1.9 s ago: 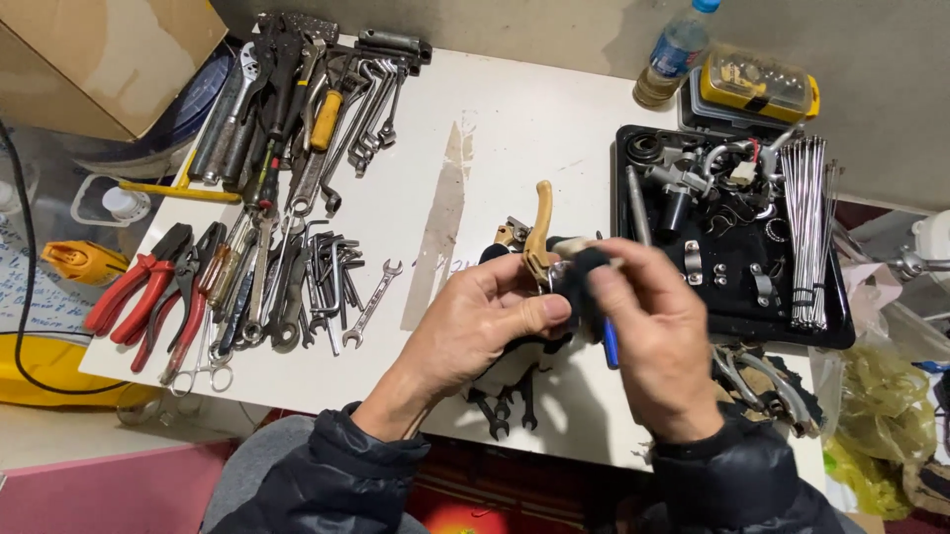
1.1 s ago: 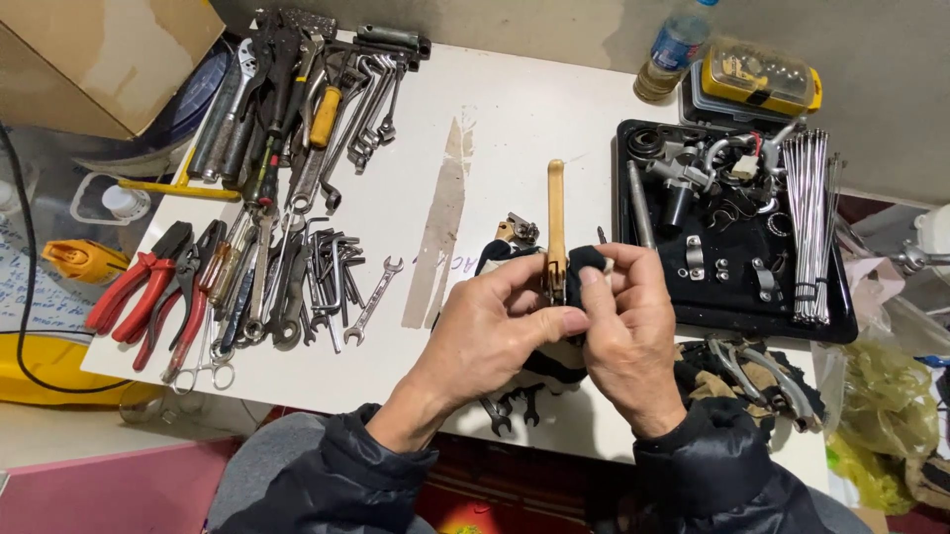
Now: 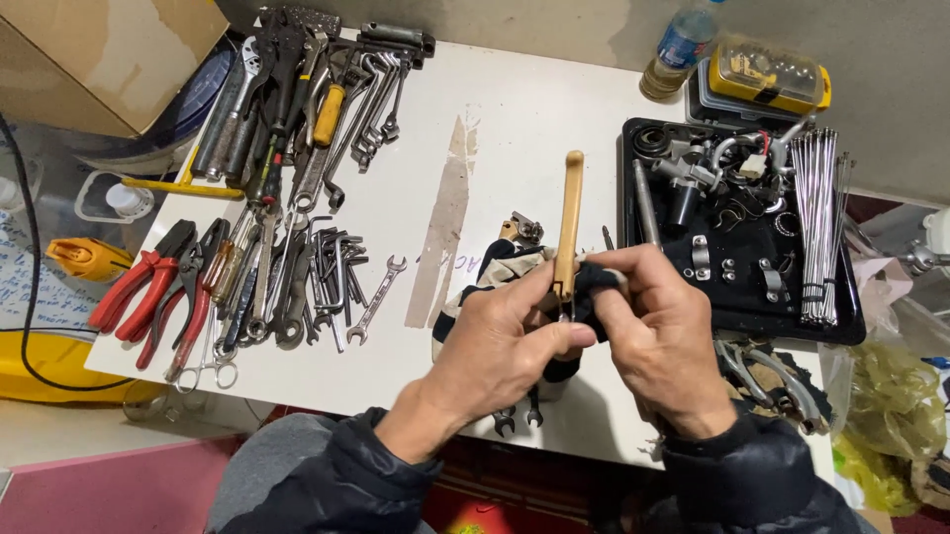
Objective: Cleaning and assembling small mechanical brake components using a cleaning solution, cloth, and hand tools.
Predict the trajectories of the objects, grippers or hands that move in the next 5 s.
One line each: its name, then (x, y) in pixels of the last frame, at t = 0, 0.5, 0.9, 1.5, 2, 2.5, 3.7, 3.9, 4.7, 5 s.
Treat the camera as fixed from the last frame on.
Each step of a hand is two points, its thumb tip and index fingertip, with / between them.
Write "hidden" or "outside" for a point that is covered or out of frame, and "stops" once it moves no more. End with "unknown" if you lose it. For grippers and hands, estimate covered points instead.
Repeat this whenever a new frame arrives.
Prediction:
gold brake lever with metal clamp: (566, 249) (556, 246) (569, 259) (547, 231) (554, 238) (530, 213) (525, 219) (529, 219) (532, 233) (549, 238)
black and cream striped cloth: (572, 304) (563, 305) (547, 296) (581, 285) (581, 284) (582, 287) (574, 287) (577, 289) (581, 306) (575, 294)
left hand: (589, 339)/(579, 261) (590, 328)/(573, 257) (585, 339)/(571, 269) (573, 308)/(565, 242) (577, 310)/(579, 260) (552, 279)/(555, 226) (553, 300)/(555, 236) (554, 304)/(556, 241) (557, 304)/(566, 246) (567, 324)/(578, 246)
right hand: (598, 287)/(582, 260) (595, 279)/(585, 262) (593, 293)/(576, 272) (597, 275)/(600, 235) (587, 268)/(600, 243) (632, 247)/(643, 224) (607, 290)/(610, 235) (598, 292)/(600, 239) (614, 286)/(614, 241) (590, 302)/(594, 257)

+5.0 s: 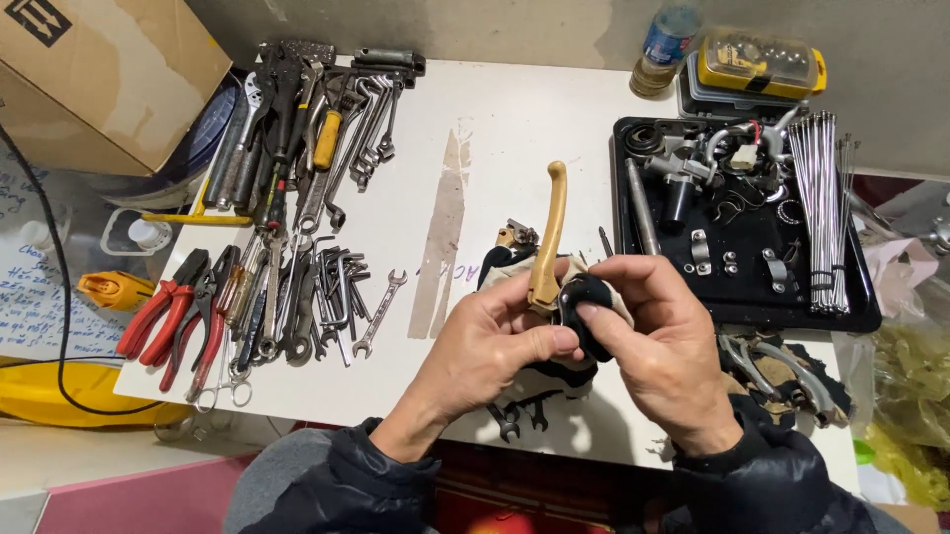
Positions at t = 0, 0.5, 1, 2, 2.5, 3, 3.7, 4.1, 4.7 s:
gold brake lever with metal clamp: (545, 260) (554, 263) (552, 261) (553, 277) (549, 269) (524, 259) (495, 252) (468, 268) (506, 265)
black and cream striped cloth: (576, 311) (575, 314) (567, 313) (555, 317) (559, 311) (575, 352) (559, 308) (539, 353) (539, 353)
blue-handled screwdriver: (618, 348) (618, 348) (618, 348) (618, 348) (618, 348) (618, 348) (618, 348) (605, 330) (594, 333)
left hand: (566, 343)/(574, 264) (569, 342)/(577, 275) (570, 344)/(578, 280) (575, 346)/(573, 284) (572, 343)/(561, 278) (551, 317)/(552, 272) (529, 310)/(525, 256) (503, 289)/(496, 273) (541, 316)/(541, 274)
right hand: (590, 319)/(591, 274) (586, 315)/(594, 281) (588, 311)/(595, 285) (587, 302)/(586, 279) (585, 293)/(594, 269) (589, 314)/(578, 281) (541, 372)/(514, 342) (607, 357)/(603, 343) (602, 347)/(590, 329)

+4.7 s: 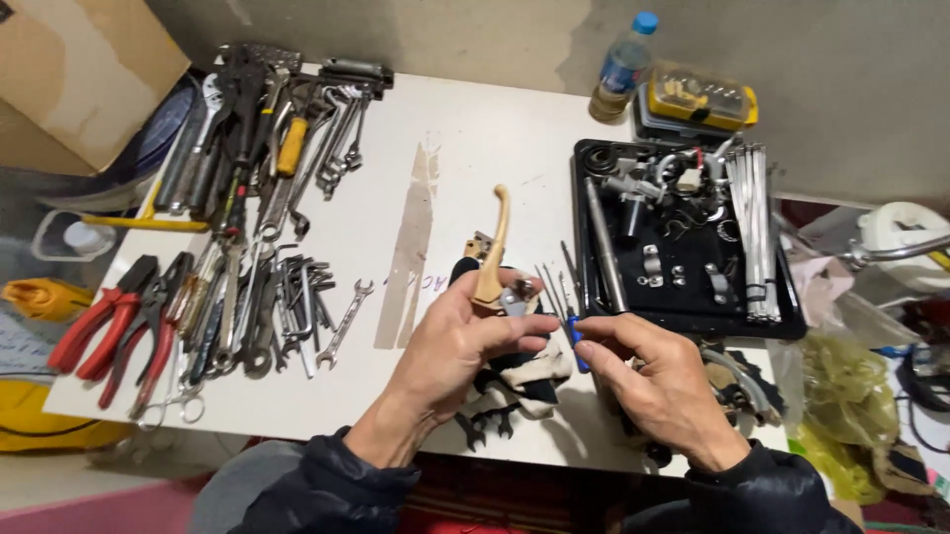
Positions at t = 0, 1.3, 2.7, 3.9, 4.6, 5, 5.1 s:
gold brake lever with metal clamp: (491, 271) (487, 249) (503, 327) stops
black and cream striped cloth: (522, 371) (548, 329) (558, 333) (553, 308) stops
blue-handled screwdriver: (576, 341) hidden hidden (612, 357) stops
left hand: (525, 323)/(526, 281) (509, 273)/(520, 248) (549, 316)/(545, 308) (548, 316)/(546, 306) (553, 321)/(544, 309) stops
right hand: (585, 354)/(573, 335) (587, 333)/(577, 314) (567, 329)/(570, 306) (576, 343)/(581, 327) (577, 340)/(585, 328) (581, 347)/(592, 336) (577, 339)/(587, 329)

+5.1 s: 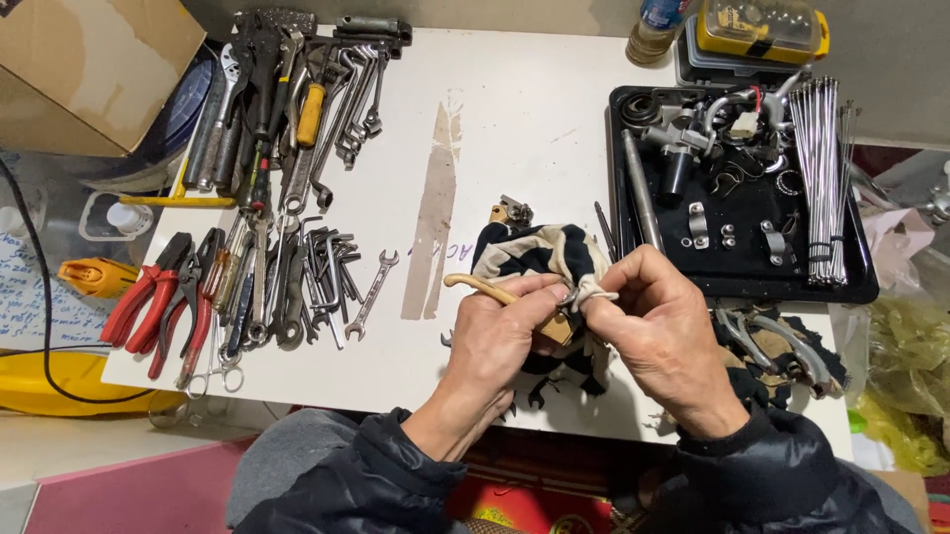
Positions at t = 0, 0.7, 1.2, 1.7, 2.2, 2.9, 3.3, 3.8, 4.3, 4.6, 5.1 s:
gold brake lever with metal clamp: (511, 300) (508, 299) (513, 300) (517, 300) (516, 299) (537, 281) (558, 288) (564, 285) (576, 301) (566, 282) (529, 321)
black and cream striped cloth: (561, 276) (562, 272) (570, 278) (578, 282) (579, 285) (572, 309) (579, 285) (585, 309) (602, 326) (607, 297) (569, 286)
left hand: (564, 289)/(558, 277) (564, 281)/(557, 270) (564, 288)/(557, 274) (566, 297)/(574, 289) (566, 298)/(576, 288) (533, 268)/(450, 216) (571, 305)/(565, 273) (570, 306)/(570, 255) (572, 327)/(584, 270) (551, 302)/(570, 249) (547, 281)/(561, 262)
right hand: (589, 306)/(600, 296) (577, 299)/(596, 277) (581, 311)/(588, 279) (593, 327)/(605, 304) (594, 331)/(603, 308) (604, 312)/(604, 265) (597, 310)/(600, 280) (624, 291)/(608, 259) (639, 268)/(629, 253) (671, 268)/(659, 248) (593, 309)/(594, 287)

